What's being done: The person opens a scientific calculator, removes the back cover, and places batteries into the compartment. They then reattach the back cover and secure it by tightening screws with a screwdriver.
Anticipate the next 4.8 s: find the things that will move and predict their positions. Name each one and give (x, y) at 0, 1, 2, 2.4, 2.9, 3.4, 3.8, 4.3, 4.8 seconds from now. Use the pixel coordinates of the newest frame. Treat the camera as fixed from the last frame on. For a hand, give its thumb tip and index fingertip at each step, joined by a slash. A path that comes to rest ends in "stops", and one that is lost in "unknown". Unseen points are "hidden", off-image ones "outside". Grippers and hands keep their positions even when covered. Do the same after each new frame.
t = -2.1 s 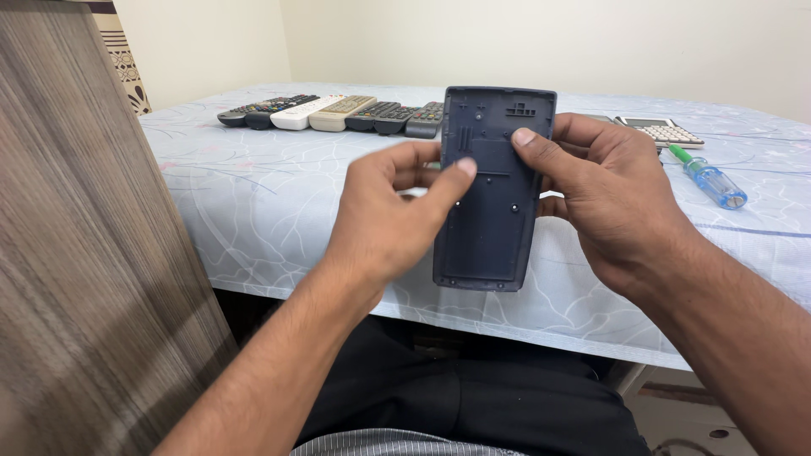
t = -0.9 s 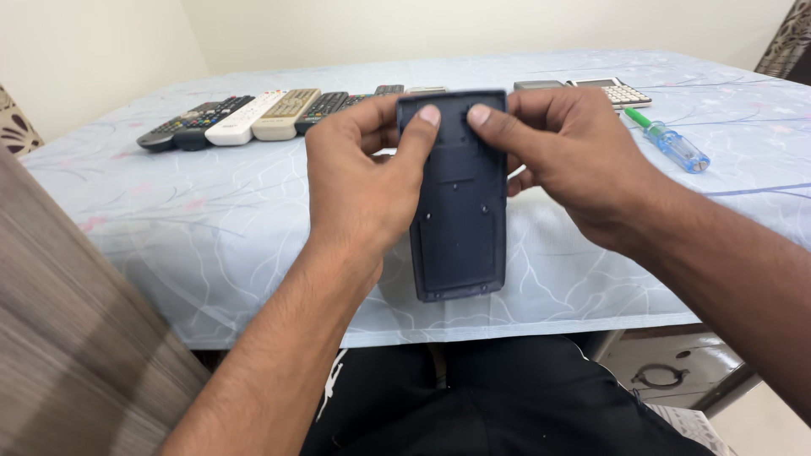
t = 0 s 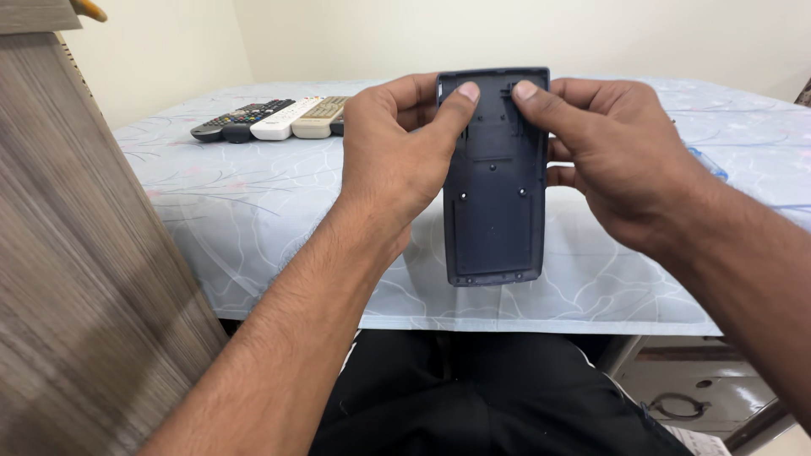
dark blue calculator back cover: (494, 179) (478, 158) (521, 75) (459, 128) (464, 159) (464, 168) stops
scientific calculator body with green circuit board: hidden (419, 187) (419, 187) (464, 177) (462, 185) stops
left hand: (471, 93)/(470, 95) (430, 114)/(449, 123) (418, 146)/(403, 125) (404, 196)/(370, 130) (410, 195)/(387, 135) (406, 196)/(392, 146) (415, 188)/(392, 149) (405, 197)/(385, 151) (404, 172)/(388, 154)
right hand: (523, 95)/(506, 122) (521, 139)/(499, 163) (564, 76)/(521, 96) (489, 154)/(491, 106) (492, 187)/(485, 130) (491, 197)/(484, 138) (492, 191)/(483, 133) (489, 191)/(482, 136) (491, 191)/(480, 141)

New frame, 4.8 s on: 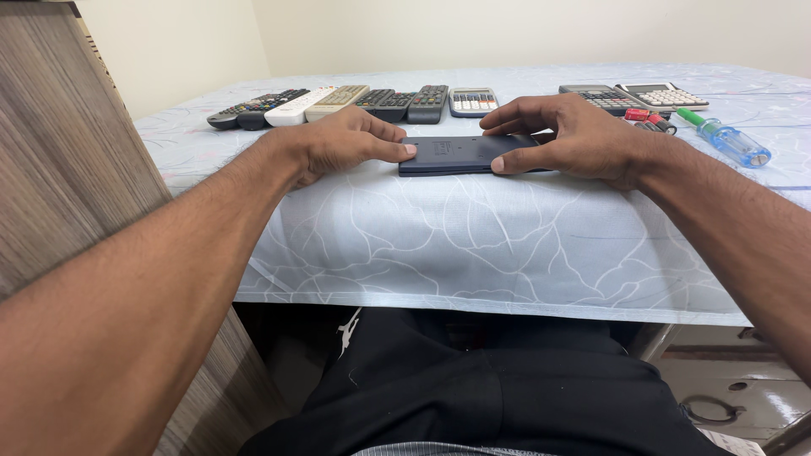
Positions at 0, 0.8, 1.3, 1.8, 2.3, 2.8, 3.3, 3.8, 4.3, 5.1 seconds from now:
dark blue calculator back cover: (473, 153) (461, 140) (439, 122) (441, 124) (442, 125) (445, 127) (445, 129) (447, 129) (447, 131) (464, 130)
scientific calculator body with green circuit board: (473, 170) (461, 145) (439, 122) (441, 122) (443, 123) (445, 112) (445, 112) (448, 115) (447, 115) (465, 117)
left hand: (413, 156)/(397, 142) (397, 156)/(400, 118) (380, 134)/(376, 92) (382, 134)/(378, 96) (382, 139)/(381, 107) (387, 127)/(382, 104) (392, 132)/(389, 112) (405, 133)/(401, 116) (405, 125)/(400, 116) (462, 134)/(460, 114)
right hand: (499, 174)/(488, 126) (497, 164)/(496, 108) (521, 120)/(515, 118) (511, 124)/(515, 112) (515, 124)/(523, 100) (514, 125)/(518, 122) (501, 135)/(498, 108) (505, 133)/(502, 114) (501, 135)/(498, 116) (505, 135)/(514, 125)

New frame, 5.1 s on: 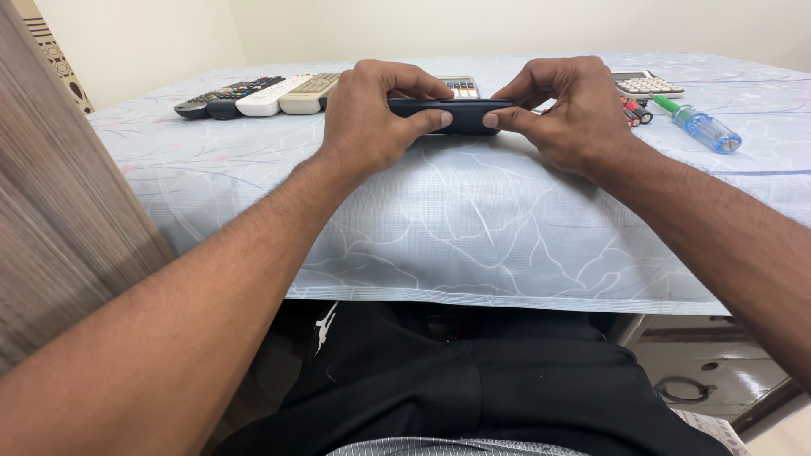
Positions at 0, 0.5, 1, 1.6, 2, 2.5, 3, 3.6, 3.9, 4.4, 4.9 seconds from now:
dark blue calculator back cover: (450, 118) (442, 95) (439, 90) (432, 99) (435, 103) (414, 133) (417, 136) (414, 139) (416, 136) (425, 133) (436, 134)
scientific calculator body with green circuit board: (450, 104) (442, 86) (439, 84) (432, 92) (434, 96) (414, 127) (416, 121) (414, 126) (416, 124) (425, 121) (436, 136)
left hand: (448, 122)/(446, 101) (436, 101)/(432, 84) (435, 94)/(423, 57) (440, 77)/(435, 62) (423, 92)/(424, 69) (432, 153)/(427, 125) (393, 131)/(390, 113) (385, 139)/(379, 132) (400, 141)/(392, 116) (422, 118)/(416, 110) (430, 142)/(421, 93)
right hand: (492, 124)/(501, 113) (488, 118)/(494, 91) (479, 82)/(488, 59) (456, 74)/(472, 58) (457, 114)/(459, 99) (431, 142)/(434, 120) (436, 135)/(443, 109) (434, 140)/(441, 117) (458, 140)/(464, 117) (464, 124)/(473, 111) (479, 90)/(483, 93)

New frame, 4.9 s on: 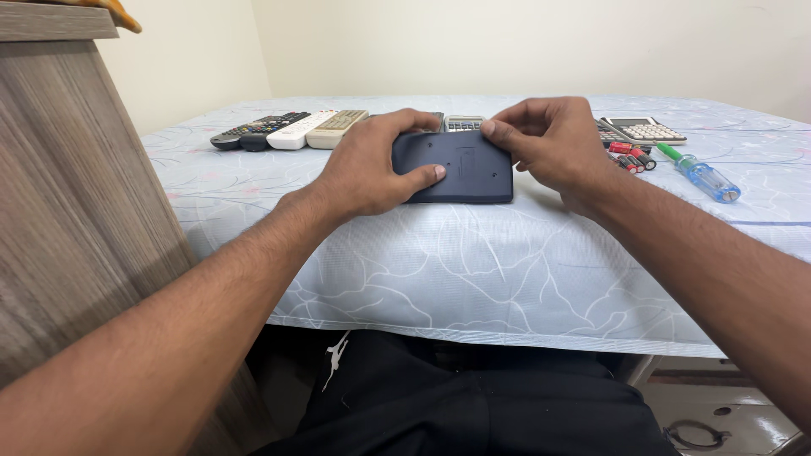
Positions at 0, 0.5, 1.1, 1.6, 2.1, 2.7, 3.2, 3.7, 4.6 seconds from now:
dark blue calculator back cover: (446, 167) (434, 174) (426, 178) (433, 172) stops
scientific calculator body with green circuit board: (446, 168) (434, 181) stops
tiny black screw: (510, 158) (510, 158) (510, 158) (510, 158) hidden hidden (493, 137) (490, 131) (483, 118)
left hand: (440, 175)/(433, 129) (430, 172)/(426, 154) (444, 197)/(416, 167) (450, 194)/(425, 167) (450, 189)/(425, 165) (447, 180)/(423, 157) (426, 149)/(415, 153) (413, 142)/(404, 150) (480, 124)/(473, 124)
right hand: (486, 128)/(490, 129) (481, 200)/(492, 154) (506, 139)/(515, 119) (536, 165)/(530, 158) (514, 158)/(516, 151) (509, 156)/(515, 152) (497, 138)/(503, 139) (465, 118)/(465, 145) (483, 99)/(482, 140)

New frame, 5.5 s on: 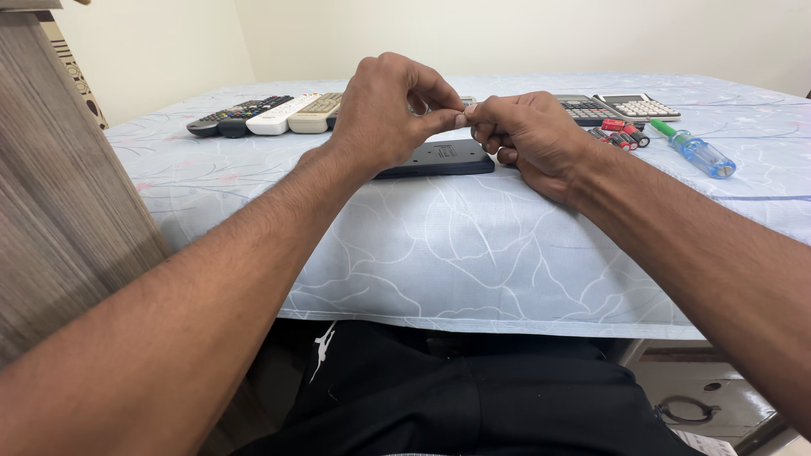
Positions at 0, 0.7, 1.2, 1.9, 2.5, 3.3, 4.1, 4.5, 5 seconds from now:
dark blue calculator back cover: (423, 157) (430, 139) stops
scientific calculator body with green circuit board: (423, 170) (430, 144) stops
left hand: (460, 121)/(450, 114) (458, 183)/(446, 99) (458, 180)/(456, 117) (455, 171)/(450, 110) stops
right hand: (471, 116)/(487, 132) (505, 97)/(495, 108) (507, 103)/(496, 116) (486, 116)/(483, 126) (473, 137)/(478, 137) (477, 142)/(479, 136) (475, 142)/(475, 138) (472, 142)/(474, 135) (475, 144)/(480, 138)

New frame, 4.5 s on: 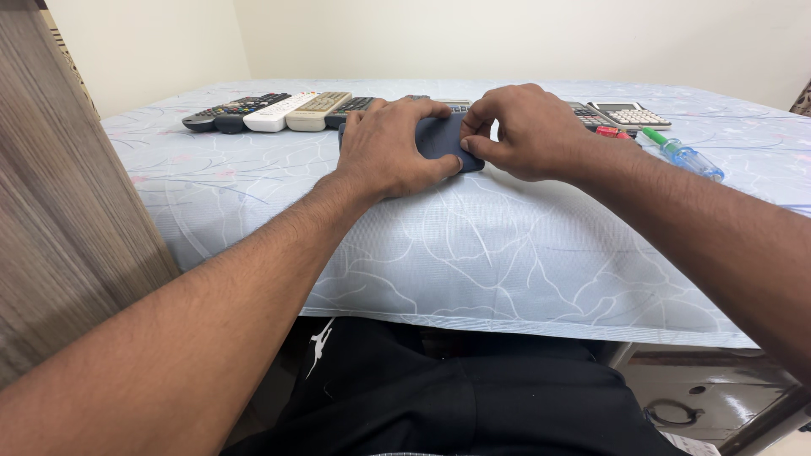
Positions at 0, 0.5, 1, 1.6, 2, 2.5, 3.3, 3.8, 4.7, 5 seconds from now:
dark blue calculator back cover: (424, 139) (424, 139) (424, 141) (424, 142) (425, 141) (427, 143) (426, 150) (414, 161) stops
scientific calculator body with green circuit board: (424, 144) (424, 144) (424, 146) (424, 147) (425, 146) (427, 148) (426, 154) (415, 173) stops
left hand: (450, 174)/(442, 120) (449, 174)/(443, 120) (451, 174)/(443, 120) (453, 176)/(442, 122) (451, 175)/(444, 123) (454, 171)/(442, 134) (450, 170)/(433, 146) (348, 65)/(374, 70) (544, 51)/(559, 93) (531, 80)/(551, 126)
right hand: (470, 146)/(472, 139) (473, 148)/(478, 142) (476, 147)/(476, 139) (475, 146)/(477, 144) (476, 145)/(476, 141) (473, 150)/(472, 150) (487, 152)/(467, 149) (491, 149)/(480, 135) (601, 117)/(602, 96) (613, 152)/(618, 138)

